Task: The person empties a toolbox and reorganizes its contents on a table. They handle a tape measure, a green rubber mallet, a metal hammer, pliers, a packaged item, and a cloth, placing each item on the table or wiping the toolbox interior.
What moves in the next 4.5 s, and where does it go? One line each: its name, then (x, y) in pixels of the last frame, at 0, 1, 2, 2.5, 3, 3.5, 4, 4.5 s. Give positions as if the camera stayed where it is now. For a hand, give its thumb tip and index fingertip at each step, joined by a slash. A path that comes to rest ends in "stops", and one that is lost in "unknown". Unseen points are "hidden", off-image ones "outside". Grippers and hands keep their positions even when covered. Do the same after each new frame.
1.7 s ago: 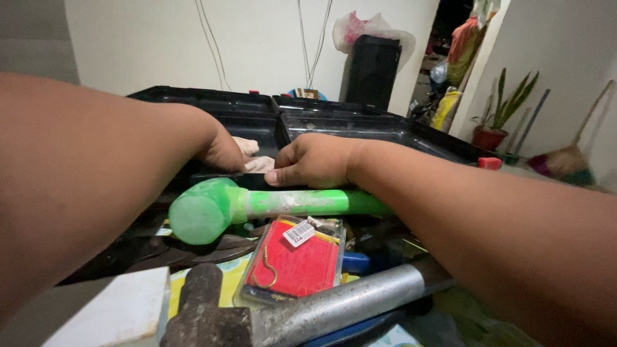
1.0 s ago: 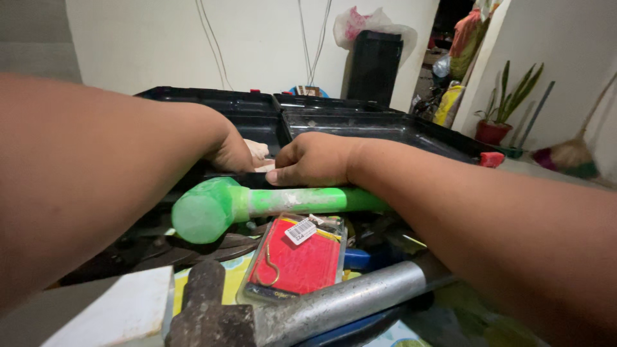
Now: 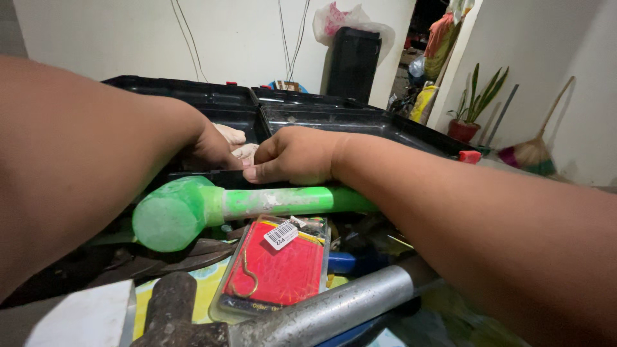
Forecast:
pale pink cloth: (238, 146) (233, 147) (235, 143) (232, 145) (167, 147) (121, 151) (161, 152) (242, 156)
left hand: (245, 173)/(243, 157) (244, 177)/(242, 159) (246, 164)/(250, 156) (247, 171)/(241, 149) (174, 160)/(171, 148) (122, 156)/(117, 151) (162, 152)/(157, 149) (241, 162)/(237, 159)

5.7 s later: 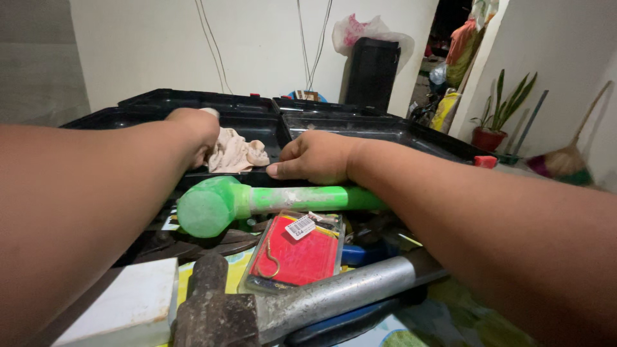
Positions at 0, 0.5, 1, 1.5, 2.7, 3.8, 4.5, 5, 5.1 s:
pale pink cloth: (233, 150) (259, 156) (242, 155) (161, 149) (259, 158) (262, 156) stops
left hand: (209, 144)/(206, 135) (252, 163)/(253, 159) (241, 167)/(226, 165) (175, 166)/(173, 158) (262, 167)/(243, 179) (271, 171)/(269, 170) (272, 163)/(265, 170) (264, 173)/(270, 159) (266, 175)/(273, 161)

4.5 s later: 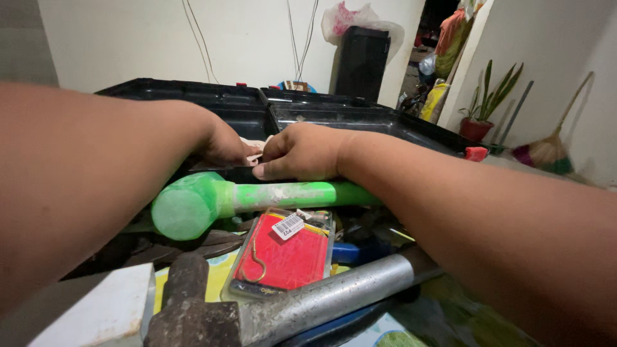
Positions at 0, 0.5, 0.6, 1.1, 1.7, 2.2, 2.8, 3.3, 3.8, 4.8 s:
left hand: (259, 155)/(253, 163) (251, 166)/(258, 152) (254, 168)/(260, 154) (259, 158)/(244, 169) (251, 170)/(259, 172) (256, 166)/(250, 172) (264, 166)/(256, 179) (260, 164)/(252, 172) (255, 160)/(244, 164) (247, 178)/(265, 171)

